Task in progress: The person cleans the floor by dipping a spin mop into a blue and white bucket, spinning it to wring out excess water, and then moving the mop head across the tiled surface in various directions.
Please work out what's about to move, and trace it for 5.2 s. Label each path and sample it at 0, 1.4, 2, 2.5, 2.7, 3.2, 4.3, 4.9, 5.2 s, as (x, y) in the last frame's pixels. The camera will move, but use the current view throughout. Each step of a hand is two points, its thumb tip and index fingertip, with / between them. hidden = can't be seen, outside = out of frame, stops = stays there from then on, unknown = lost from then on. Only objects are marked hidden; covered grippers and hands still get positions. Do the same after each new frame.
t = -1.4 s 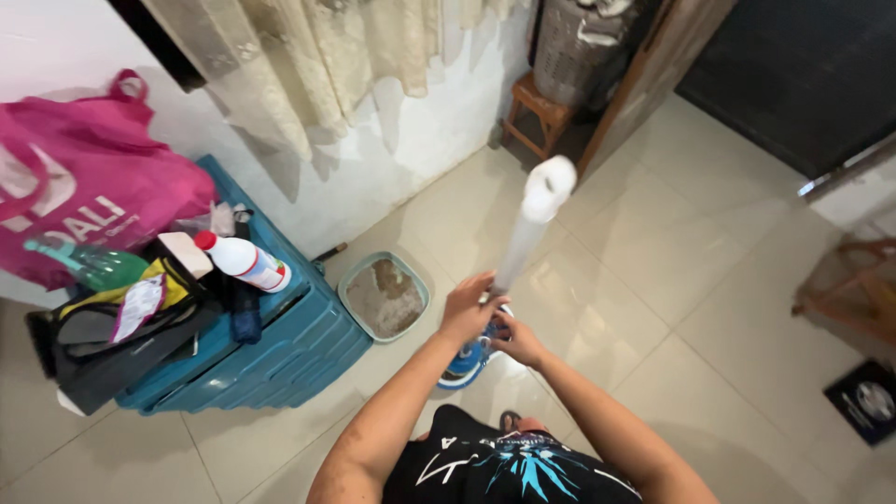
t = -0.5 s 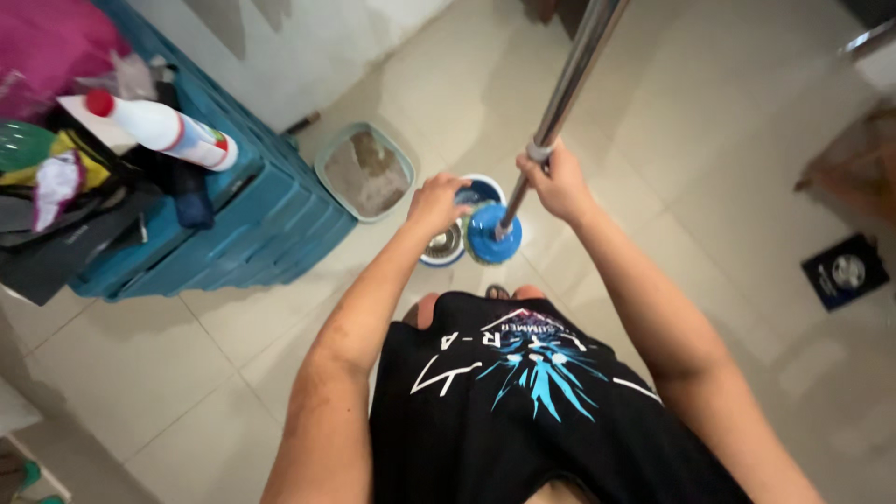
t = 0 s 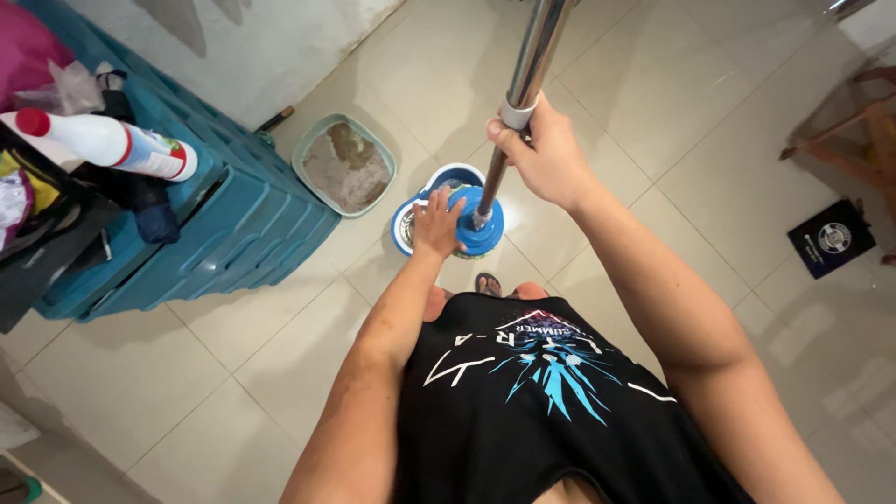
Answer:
spin mop with round blue head and white grip: (514, 123) (440, 167) (421, 192) (435, 200) (442, 207) (403, 190) (434, 217) (432, 203) (425, 202)
left hand: (464, 248)/(463, 199) (422, 259)/(395, 216) (403, 293)/(378, 257) (401, 290)/(382, 249) (402, 287)/(385, 244) (422, 228)/(408, 180) (443, 221)/(446, 207) (442, 218)/(445, 207) (439, 208)/(439, 190)
right hand: (492, 124)/(506, 116) (417, 170)/(433, 170) (400, 196)/(413, 196) (412, 200)/(425, 205) (426, 204)/(436, 204) (387, 175)/(402, 160) (424, 217)/(431, 210) (428, 215)/(433, 209) (415, 215)/(421, 200)

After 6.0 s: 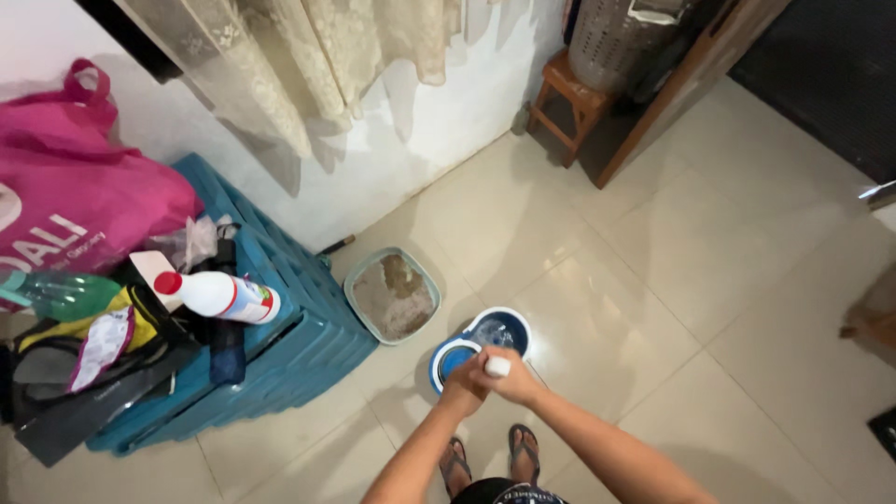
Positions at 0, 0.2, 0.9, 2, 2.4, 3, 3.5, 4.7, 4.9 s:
spin mop with round blue head and white grip: (480, 365) (485, 376) (471, 382) (469, 379) (464, 377) (471, 385) (468, 370) (457, 364) (468, 365)
left hand: (491, 378)/(489, 358) (496, 397)/(500, 382) (480, 397)/(481, 383) (490, 383)/(481, 370) (498, 379)/(489, 361) (494, 386)/(488, 375) (492, 373)/(483, 361) (500, 371)/(485, 357) (499, 369)/(489, 358)
right hand: (470, 377)/(480, 372) (482, 391)/(496, 390) (467, 393)/(479, 391) (472, 394)/(476, 388) (485, 388)/(488, 381) (484, 418)/(486, 403) (479, 383)/(482, 378) (486, 373)/(492, 367) (480, 374)/(486, 370)

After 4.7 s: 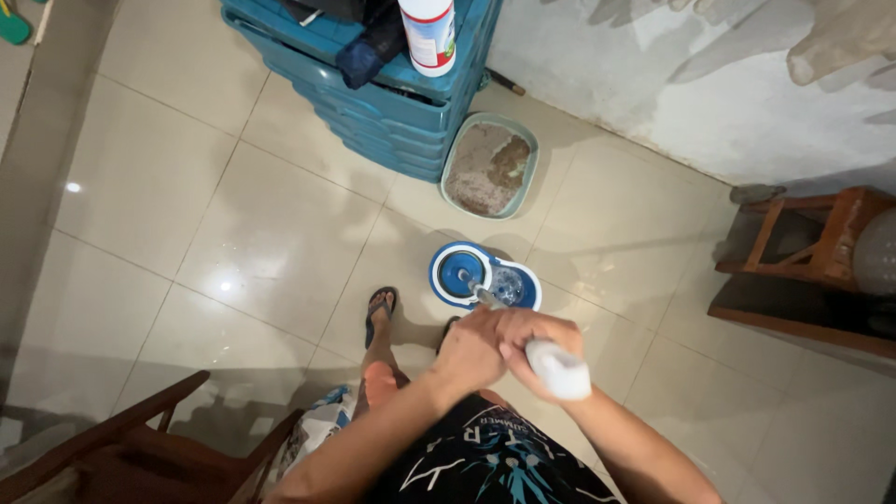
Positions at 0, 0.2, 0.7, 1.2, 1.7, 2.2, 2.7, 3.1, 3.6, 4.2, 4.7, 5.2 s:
left hand: (506, 344)/(510, 323) (500, 334)/(504, 319) (515, 344)/(519, 322) (496, 321)/(502, 308) (511, 335)/(517, 313) (512, 351)/(518, 329) (494, 328)/(499, 311) (478, 335)/(477, 324) (494, 344)/(495, 329) (485, 321)/(490, 305) (490, 313)/(495, 304) (502, 313)/(506, 289)
right hand: (505, 343)/(516, 347) (493, 329)/(502, 333) (524, 345)/(535, 352) (477, 326)/(488, 325) (507, 334)/(512, 333) (498, 356)/(510, 364) (478, 327)/(490, 328) (458, 335)/(470, 332) (481, 348)/(497, 351) (477, 313)/(492, 313) (484, 320)/(492, 318) (495, 299)/(504, 303)

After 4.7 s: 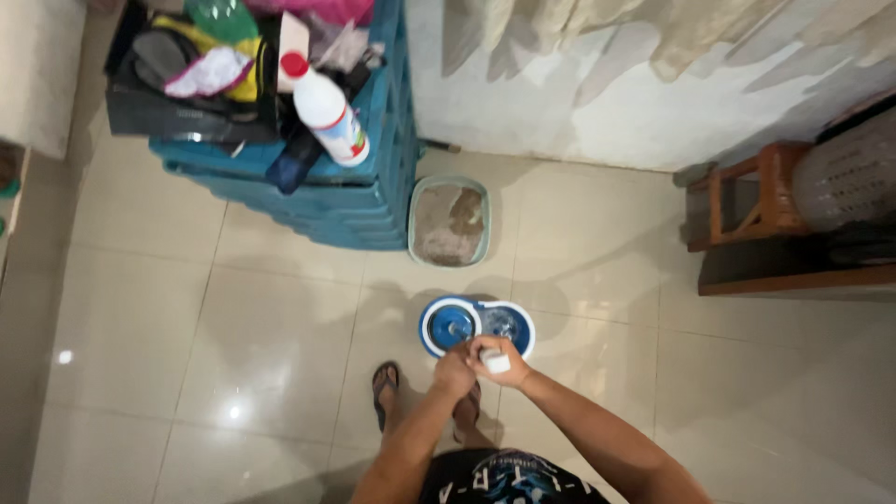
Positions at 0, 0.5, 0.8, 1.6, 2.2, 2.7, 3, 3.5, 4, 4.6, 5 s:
spin mop with round blue head and white grip: (472, 344) (470, 330) (467, 337) (462, 335) (472, 348) (472, 355) (464, 359) (351, 367) (85, 466) (45, 365) outside
left hand: (476, 352)/(479, 341) (481, 348)/(478, 323) (477, 348)/(477, 329) (471, 348)/(470, 331) (481, 359)/(482, 347) (492, 371)/(492, 348) (481, 373)/(484, 354) (370, 352)/(349, 328) (65, 492)/(34, 467) outside (49, 468)/(22, 451)
right hand: (468, 360)/(475, 355) (467, 336)/(477, 337) (465, 357)/(472, 354) (455, 352)/(462, 347) (468, 371)/(475, 366) (480, 370)/(489, 371) (471, 392)/(479, 387) (284, 366)/(304, 352) outside/(21, 412) (32, 313)/(14, 291) outside

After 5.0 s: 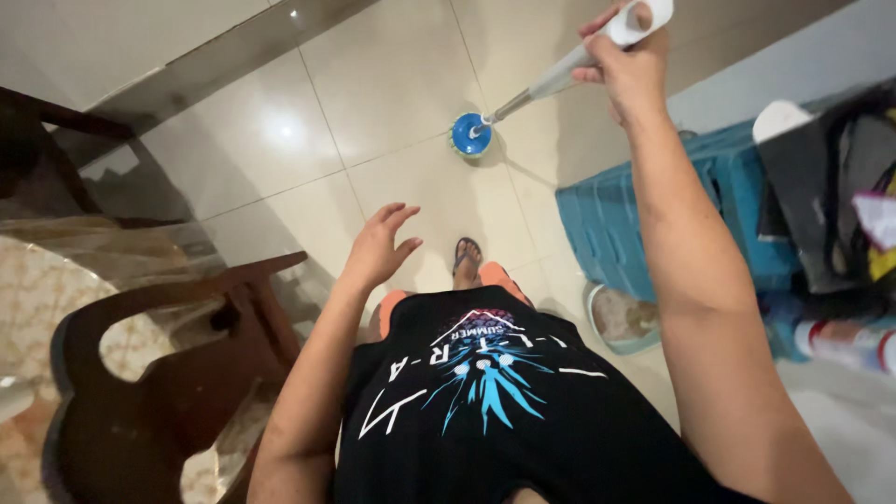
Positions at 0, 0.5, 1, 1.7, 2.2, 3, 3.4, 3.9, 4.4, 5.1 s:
spin mop with round blue head and white grip: (526, 97) (543, 108) (499, 147) (503, 167) (513, 168) (521, 90) (535, 28) (531, 95) (526, 7) (520, 109)
left hand: (417, 243)/(414, 210) (430, 231)/(427, 200) (394, 203)/(402, 173) (358, 204)/(369, 177) (349, 200)/(360, 172) (348, 135)/(351, 108) (379, 94)/(378, 68) (412, 73)/(414, 48) (393, 82)/(393, 57) (386, 89)/(395, 63)
right hand: (591, 39)/(600, 22) (588, 110)/(590, 104) (510, 204)/(513, 187) (511, 222)/(513, 218) (522, 230)/(538, 222) (539, 148)/(546, 135) (558, 86)/(561, 75) (575, 161)/(571, 146) (561, 61)/(557, 48) (550, 174)/(551, 158)

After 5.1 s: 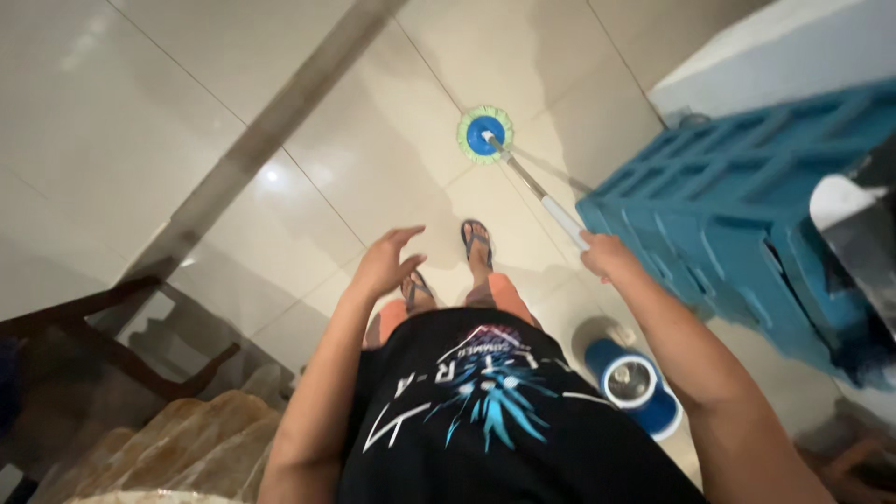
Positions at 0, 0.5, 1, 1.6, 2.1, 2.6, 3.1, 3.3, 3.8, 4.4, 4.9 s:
spin mop with round blue head and white grip: (538, 190) (504, 132) (496, 165) (490, 27) (604, 127) (585, 55) (582, 63) outside (560, 124) outside (606, 45)
left hand: (423, 257)/(421, 225) (381, 271)/(373, 242) (365, 264)/(357, 234) (409, 195)/(397, 170) (453, 154)/(446, 128) (462, 135)/(454, 109) (466, 130)/(458, 104) (462, 128)/(452, 100) (450, 150)/(441, 124) (439, 155)/(426, 136) (435, 159)/(427, 133)
right hand: (589, 254)/(582, 229) (546, 198)/(541, 174) (544, 235)/(540, 213) (556, 86)/(546, 74) (653, 210)/(650, 189) (617, 137)/(617, 111) (631, 134)/(624, 116) (614, 57)/(611, 34) (619, 211)/(605, 171) (586, 24)/(585, 3) (621, 126)/(629, 106)

